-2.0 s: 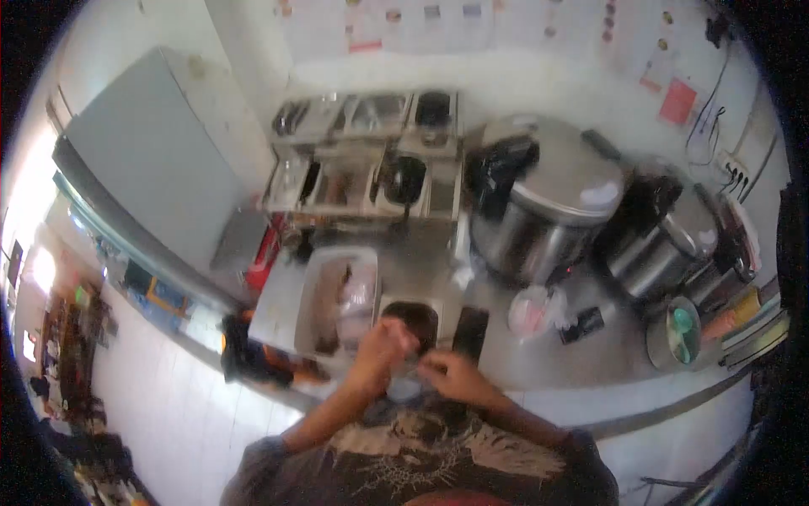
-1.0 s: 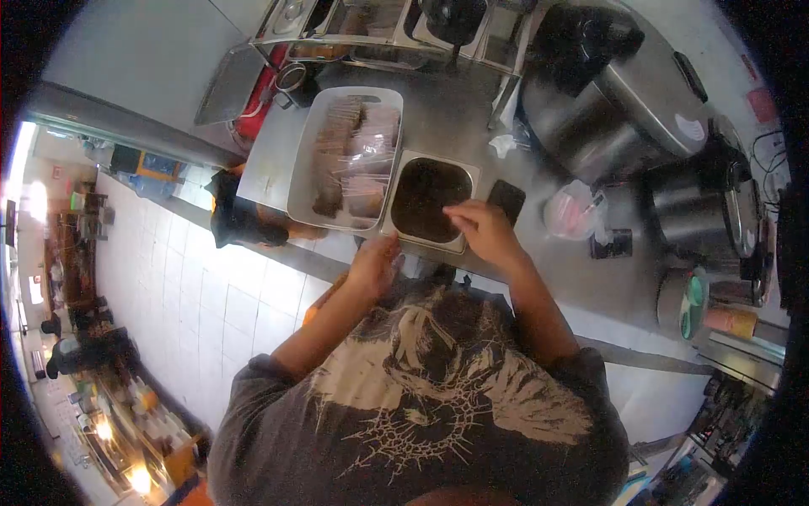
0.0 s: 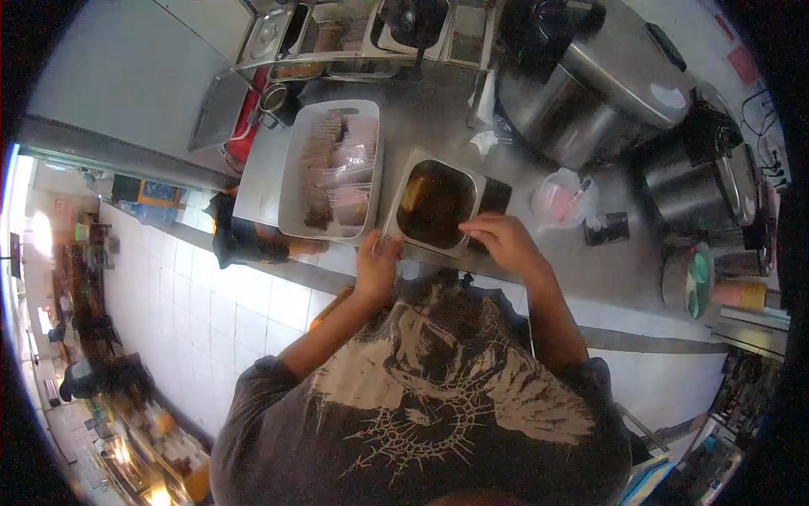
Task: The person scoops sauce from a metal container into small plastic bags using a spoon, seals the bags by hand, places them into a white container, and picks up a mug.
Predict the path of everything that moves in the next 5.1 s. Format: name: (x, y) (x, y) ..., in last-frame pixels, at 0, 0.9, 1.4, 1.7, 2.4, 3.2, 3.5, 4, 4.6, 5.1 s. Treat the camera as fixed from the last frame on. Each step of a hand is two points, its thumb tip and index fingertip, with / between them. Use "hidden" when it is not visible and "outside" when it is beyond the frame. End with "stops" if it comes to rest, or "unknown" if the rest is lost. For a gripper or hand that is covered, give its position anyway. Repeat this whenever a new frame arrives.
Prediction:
square metal sauce container: (436, 205) (434, 202) (426, 196) (420, 198) (406, 219) stops
long black-handled spoon: (460, 231) (468, 208) (458, 218) (459, 210) (462, 189) (477, 175) (476, 173) (472, 175) (439, 192) (434, 198)
small clear zip bag: (379, 247) (378, 242) (373, 234) (374, 243) (379, 228) (408, 185) (403, 182) (400, 171) (399, 169) (394, 175)
left hand: (399, 238)/(398, 239) (395, 236)/(391, 235) (390, 227)/(387, 225) (391, 234)/(384, 228) (402, 247)/(382, 215) (434, 204)/(417, 164) (428, 200)/(415, 154) (425, 188)/(412, 148) (423, 180)/(408, 150) (420, 183)/(402, 152)
right hand: (476, 232)/(466, 224) (484, 215)/(476, 205) (485, 216)/(473, 216) (491, 212)/(479, 210) (515, 196)/(502, 194) (553, 193)/(536, 185) (555, 200)/(539, 186) (545, 210)/(531, 193) (506, 243)/(494, 232) (489, 240)/(477, 228)

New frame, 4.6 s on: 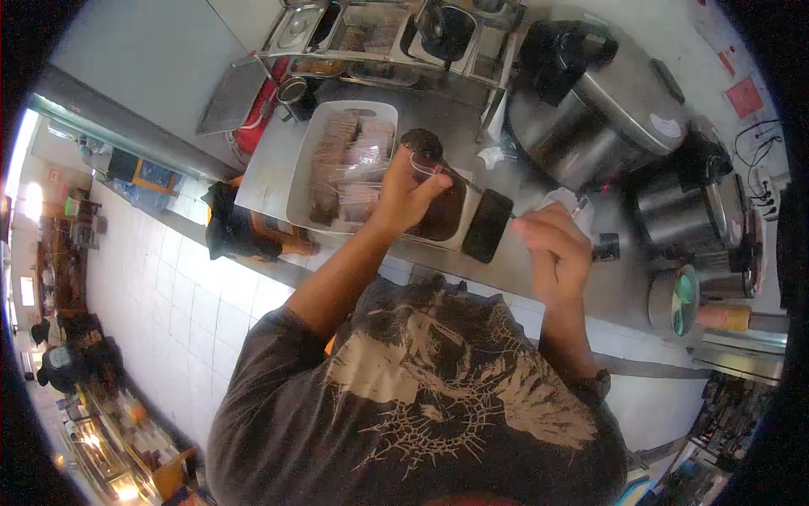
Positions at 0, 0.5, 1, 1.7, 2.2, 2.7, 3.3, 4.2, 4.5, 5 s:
long black-handled spoon: (471, 186) (464, 192) (482, 182) hidden hidden hidden hidden hidden (467, 215) (467, 215)
small clear zip bag: (425, 167) (417, 173) (409, 188) (435, 217) (432, 228) (433, 233) (419, 237) (328, 207) (329, 190) hidden
left hand: (447, 179)/(434, 150) (442, 183)/(427, 152) (430, 203)/(412, 182) (425, 220)/(426, 212) (422, 227)/(422, 225) (421, 231)/(418, 227) (411, 235)/(406, 231) (329, 189)/(330, 185) (326, 175)/(328, 171) (344, 199)/(351, 181)
right hand: (526, 237)/(518, 225) (508, 236)/(500, 223) (532, 209)/(522, 199) (453, 226)/(456, 223) (439, 237)/(442, 230) (443, 235)/(444, 231) (430, 240)/(431, 224) (446, 201)/(447, 194) (463, 197)/(465, 192) (497, 168)/(508, 160)

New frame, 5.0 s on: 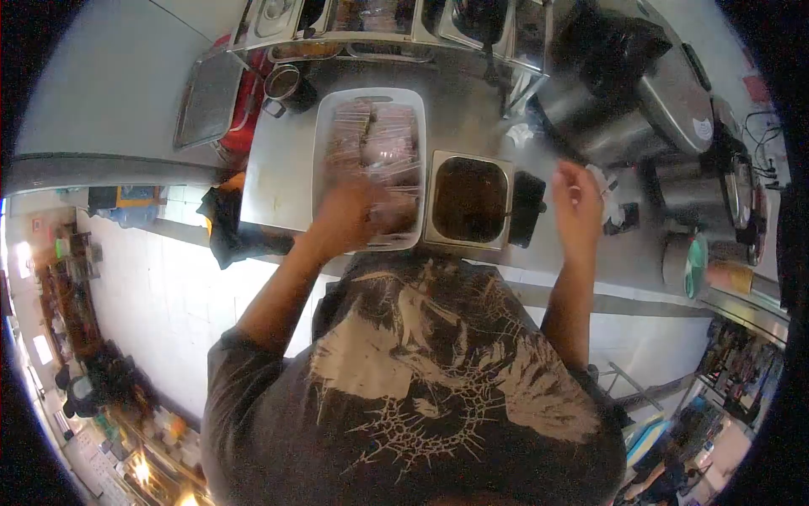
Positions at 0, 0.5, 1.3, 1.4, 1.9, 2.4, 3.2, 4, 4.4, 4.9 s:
small clear zip bag: hidden hidden (613, 195) (616, 195) (617, 241) (564, 287) (530, 305) (530, 295) (526, 298) (519, 297)
left hand: (381, 213)/(384, 190) (379, 211)/(378, 201) (444, 242)/(442, 240) (458, 247)/(456, 246) (528, 266)/(530, 252) (555, 293)/(557, 285) (527, 312)/(525, 307) (524, 301)/(519, 292) (519, 285)/(511, 285) (531, 311)/(535, 281)
right hand: (554, 178)/(562, 166) (587, 195)/(599, 196) (611, 196)/(615, 198) (609, 197)/(616, 200) (631, 221)/(631, 220) (569, 292)/(572, 285) (540, 306)/(540, 303) (545, 312)/(542, 307) (537, 317)/(538, 308) (527, 314)/(527, 306)

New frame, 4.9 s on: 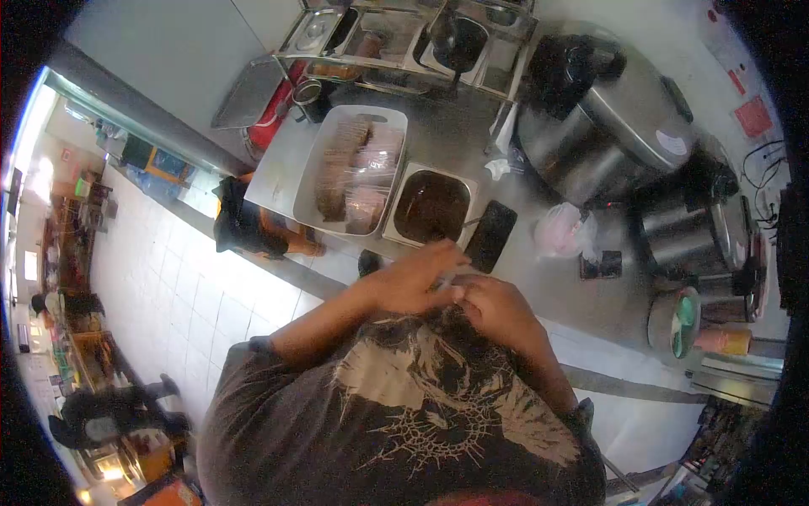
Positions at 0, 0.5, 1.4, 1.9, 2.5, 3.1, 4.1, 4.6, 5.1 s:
square metal sauce container: (432, 207) (432, 207) (432, 207) (432, 209) (446, 213) (450, 210) (439, 207) (437, 218) (437, 218)
long black-handled spoon: (469, 224) (469, 224) (469, 224) (457, 211) (463, 232) (484, 222) (481, 214) (478, 204) (494, 199)
small clear zip bag: (451, 285) (439, 301) (393, 256) (391, 252) (398, 246) (397, 238) (390, 245) (398, 274) (409, 226)
left hand: (459, 296)/(467, 266) (437, 288)/(448, 270) (414, 264)/(409, 253) (405, 242)/(402, 240) (421, 243)/(416, 243) (417, 235)/(411, 231) (409, 242)/(399, 235) (420, 287)/(408, 263) (437, 248)/(419, 220)
right hand: (462, 309)/(463, 302) (444, 315)/(442, 298) (463, 257)/(474, 251) (468, 211)/(464, 205) (471, 228)/(466, 225) (498, 224)/(494, 221) (523, 220)/(518, 217) (531, 217)/(527, 213) (545, 214)/(541, 209)

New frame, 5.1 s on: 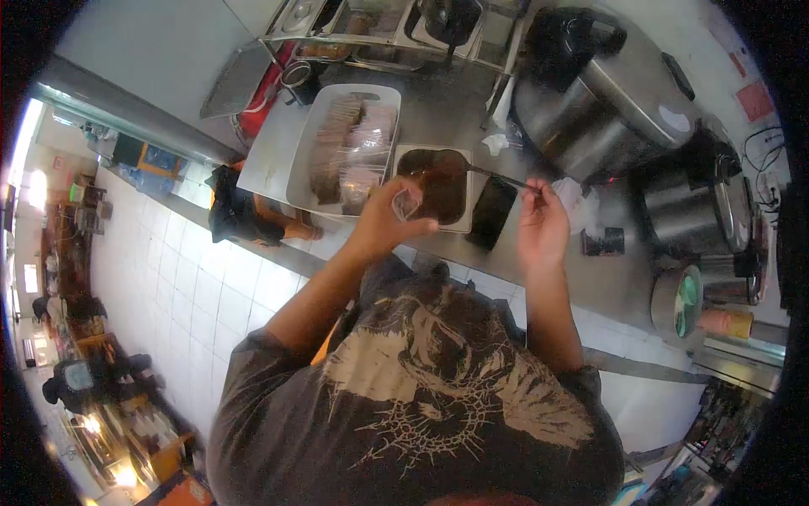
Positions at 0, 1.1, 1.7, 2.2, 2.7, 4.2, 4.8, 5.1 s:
long black-handled spoon: (493, 175) (491, 157) (491, 147) (467, 171) (466, 176) hidden hidden hidden
small clear zip bag: (406, 204) (426, 162) (424, 160) (420, 159) (417, 162) (446, 228) (444, 221) (437, 225)
left hand: (436, 226)/(417, 198) (454, 177)/(442, 153) (449, 174)/(438, 161) (446, 172)/(436, 152) (443, 173)/(436, 152) (441, 225)/(439, 223) (428, 218)/(426, 219) (427, 222)/(424, 217)
right hand: (547, 189)/(542, 184) (565, 183)/(554, 168) (567, 188)/(560, 177) (527, 205)/(521, 201) (520, 210)/(517, 205) (459, 230)/(464, 227) (455, 226)/(459, 225) (451, 227)/(455, 224)

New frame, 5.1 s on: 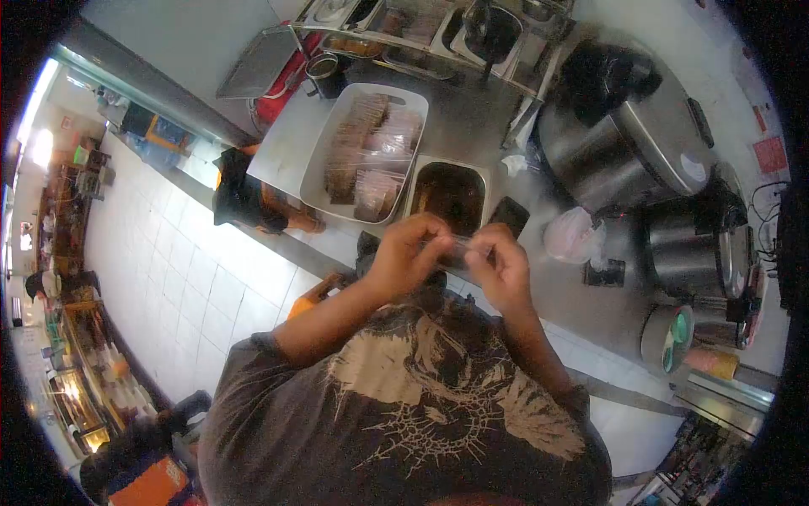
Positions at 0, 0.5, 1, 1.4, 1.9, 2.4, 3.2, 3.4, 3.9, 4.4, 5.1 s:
small clear zip bag: (458, 248) (460, 251) (454, 250) (446, 244) (341, 173) (344, 161) hidden hidden hidden hidden hidden
orange plastic stool: (312, 297) (312, 297) (312, 297) (312, 297) (312, 297) (312, 297) (312, 297) (312, 297) (354, 352) (388, 357) hidden
left hand: (448, 244)/(445, 238) (454, 253)/(451, 248) (445, 255)/(444, 250) (435, 247)/(432, 241) (352, 167)/(350, 169) (350, 169)/(357, 162) (492, 319)/(474, 351) (495, 332)/(465, 365) (435, 297)/(412, 291) (489, 246)/(483, 237) (565, 218)/(563, 208)
right hand: (471, 252)/(475, 249) (465, 256)/(469, 253) (462, 255)/(465, 252) (458, 248)/(461, 248) (452, 237)/(458, 216) (443, 216)/(449, 209) (415, 318)/(459, 321) (439, 371)/(445, 382) (364, 374)/(360, 380) (393, 362)/(392, 368) (462, 358)/(464, 362)

